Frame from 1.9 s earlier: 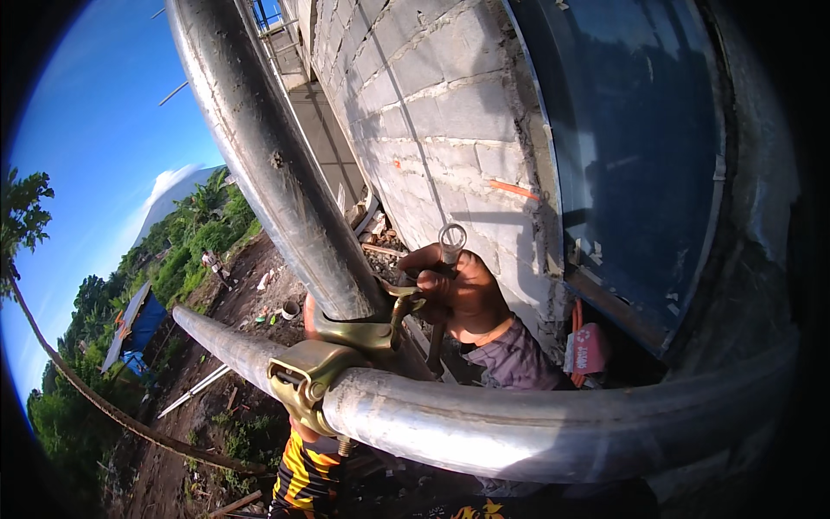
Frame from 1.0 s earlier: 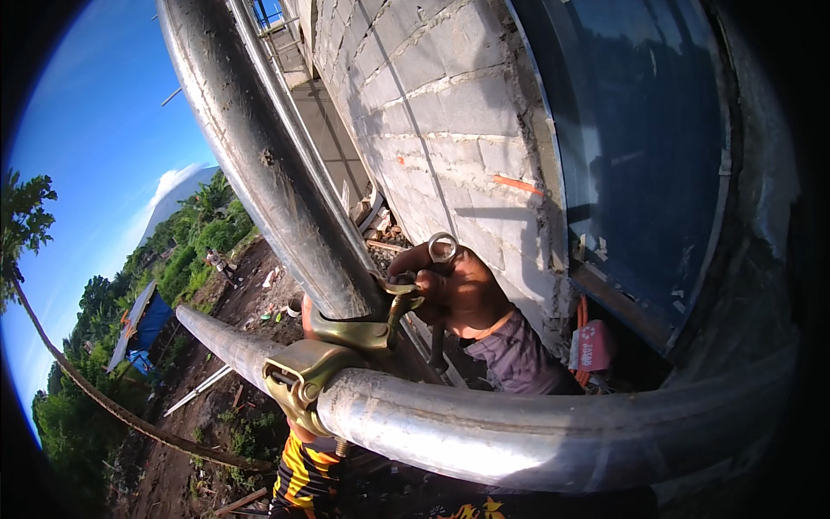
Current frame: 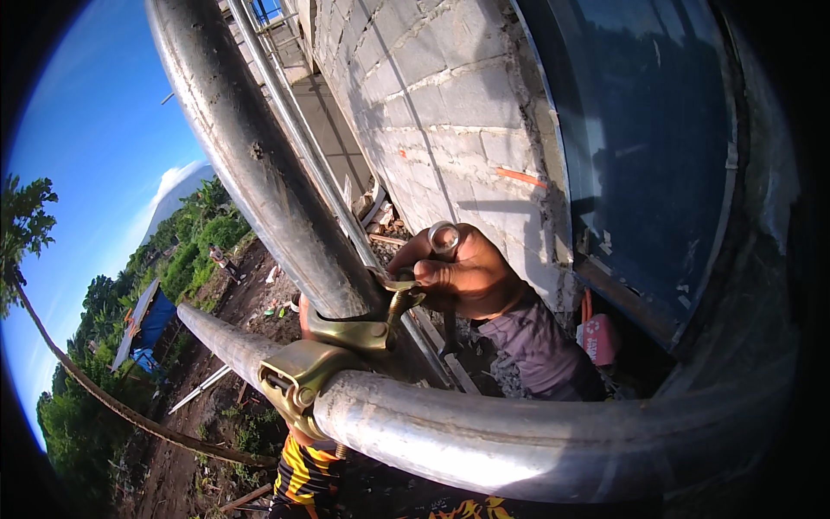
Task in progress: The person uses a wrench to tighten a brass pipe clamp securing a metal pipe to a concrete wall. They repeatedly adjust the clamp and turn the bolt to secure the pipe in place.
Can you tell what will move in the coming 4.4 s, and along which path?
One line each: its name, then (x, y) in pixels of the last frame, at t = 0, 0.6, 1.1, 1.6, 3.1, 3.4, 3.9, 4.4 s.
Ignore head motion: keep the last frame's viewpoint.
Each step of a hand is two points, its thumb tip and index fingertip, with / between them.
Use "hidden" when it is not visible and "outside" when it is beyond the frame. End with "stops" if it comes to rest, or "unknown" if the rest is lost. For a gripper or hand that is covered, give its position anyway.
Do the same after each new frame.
steel combination wrench: (447, 293) (447, 292) (449, 308) (455, 317) (457, 322) (456, 321) stops
right hand: (408, 271)/(389, 266) (397, 240)/(393, 275) (409, 273)/(386, 267) (399, 262)/(387, 266) (413, 268)/(400, 273) (398, 261)/(391, 277) (405, 262)/(385, 272) (397, 267)/(378, 250)

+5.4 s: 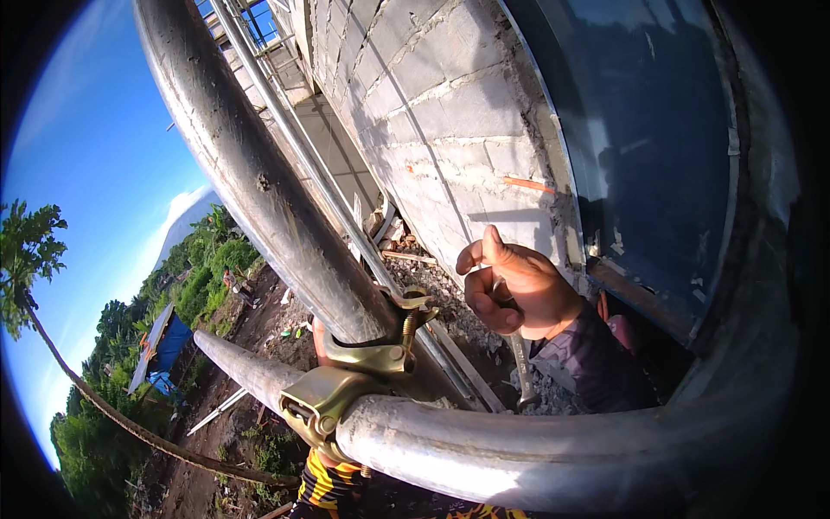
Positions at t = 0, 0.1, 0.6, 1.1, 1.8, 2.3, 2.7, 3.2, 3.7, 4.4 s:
steel combination wrench: (515, 337) (538, 366) (563, 315) (467, 274) (486, 295) (488, 290) (490, 286) (473, 262) (470, 291) (468, 308)
brass pipe clamp: (350, 379) (349, 379) (345, 374) (364, 385) (390, 385) (367, 380) (425, 378) (413, 359) (399, 363) hidden
left hand: (341, 303)/(357, 296) (342, 304)/(358, 298) (349, 310)/(360, 309) (357, 306)/(362, 308) (389, 393)/(386, 399) (284, 481)/(265, 463) (357, 453)/(397, 345) unknown
right hand: (495, 236)/(472, 278) (548, 275)/(522, 303) (536, 319)/(506, 305) (428, 284)/(410, 297) (453, 285)/(425, 294) (444, 271)/(428, 277) (459, 267)/(442, 275) (435, 254)/(435, 276) (467, 253)/(443, 281) (473, 317)/(462, 302)

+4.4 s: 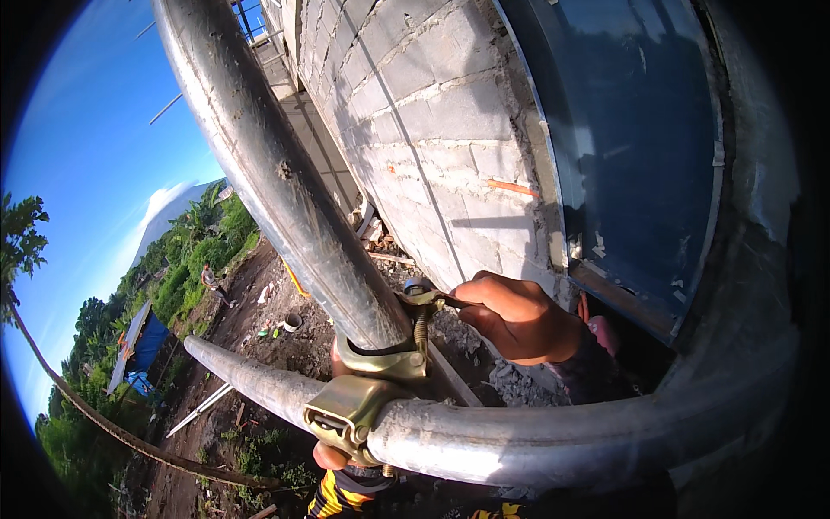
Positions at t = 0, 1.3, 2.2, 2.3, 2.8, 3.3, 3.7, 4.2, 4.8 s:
steel combination wrench: (464, 305) (473, 303) (536, 262) (542, 263) (509, 201) (357, 177) (373, 248) (384, 275) (417, 327)
right hand: (468, 314)/(459, 299) (502, 311)/(459, 295) (605, 264)/(583, 241) (607, 254)/(594, 233) outside (269, 31)/(270, 59) (232, 124)/(221, 148) (235, 237)/(267, 229) (397, 371)/(392, 367)

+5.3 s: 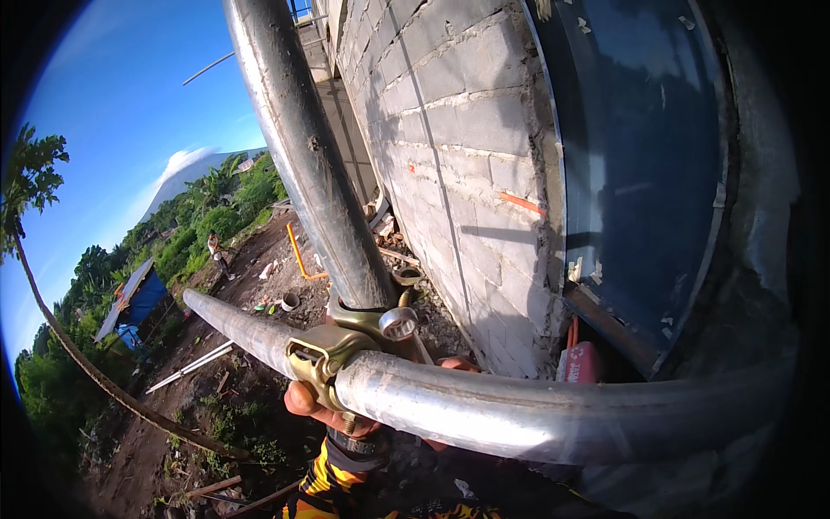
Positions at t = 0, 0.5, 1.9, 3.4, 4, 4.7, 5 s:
steel combination wrench: (425, 357) (465, 338) (462, 276) (474, 231) (380, 232) (455, 327) (497, 316)
right hand: (441, 371)/(441, 348) (445, 363)/(458, 332) (468, 275)/(469, 304) (478, 190)/(493, 185) (309, 190)/(297, 168) (433, 363)/(426, 344) (520, 355)/(510, 344)

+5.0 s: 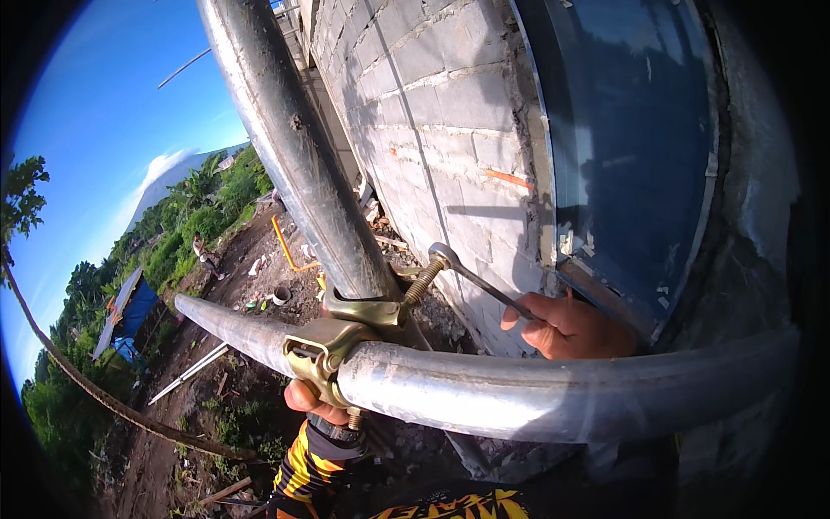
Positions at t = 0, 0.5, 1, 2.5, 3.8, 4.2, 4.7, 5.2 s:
steel combination wrench: (495, 293) (538, 215) (495, 249) (451, 298) (492, 258) (420, 164) (387, 259) (460, 327)
left hand: (273, 392)/(303, 326) (280, 391)/(317, 323) (286, 398)/(333, 313) (254, 406)/(291, 341) (256, 410)/(289, 333) (257, 409)/(291, 328) (264, 411)/(295, 326) (263, 410)/(293, 320)
right hand: (523, 332)/(511, 322) (504, 238)/(481, 229) (441, 257)/(419, 253) (467, 319)/(460, 322) (558, 257)/(545, 239) (393, 56)/(389, 51) (285, 255)/(283, 259) (461, 306)/(447, 351)

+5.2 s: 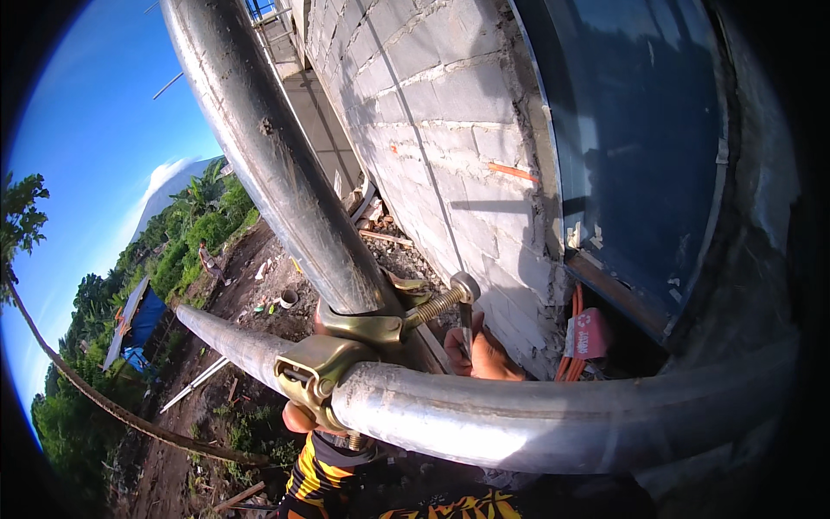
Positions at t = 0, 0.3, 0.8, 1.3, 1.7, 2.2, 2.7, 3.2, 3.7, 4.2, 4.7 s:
steel combination wrench: (467, 331) (482, 333) (446, 318) (481, 276) (375, 198) (409, 275) (474, 251) (510, 204) (507, 227) (445, 242) (440, 229)
brass pipe clamp: (337, 350) (344, 345) (349, 349) (346, 354) (349, 349) (342, 355) (367, 344) (433, 295) (431, 301) (356, 341) (322, 313)
left hand: (266, 425)/(292, 332) (276, 423)/(306, 324) (276, 423)/(306, 328) (276, 425)/(307, 334) (274, 422)/(308, 331) (275, 424)/(311, 334) (289, 415)/(334, 312) (326, 402)/(374, 263) (324, 393)/(368, 274) (276, 393)/(321, 299) (250, 345)/(287, 281)
right hand: (467, 310)/(455, 356) (499, 319)/(473, 350) (462, 348)/(463, 385) (512, 286)/(501, 264) (333, 166)/(332, 167) (372, 310)/(369, 321) (441, 261)/(411, 257) (469, 232)/(437, 244) (472, 217)/(436, 242) (423, 244)/(403, 261) (402, 235)/(380, 236)

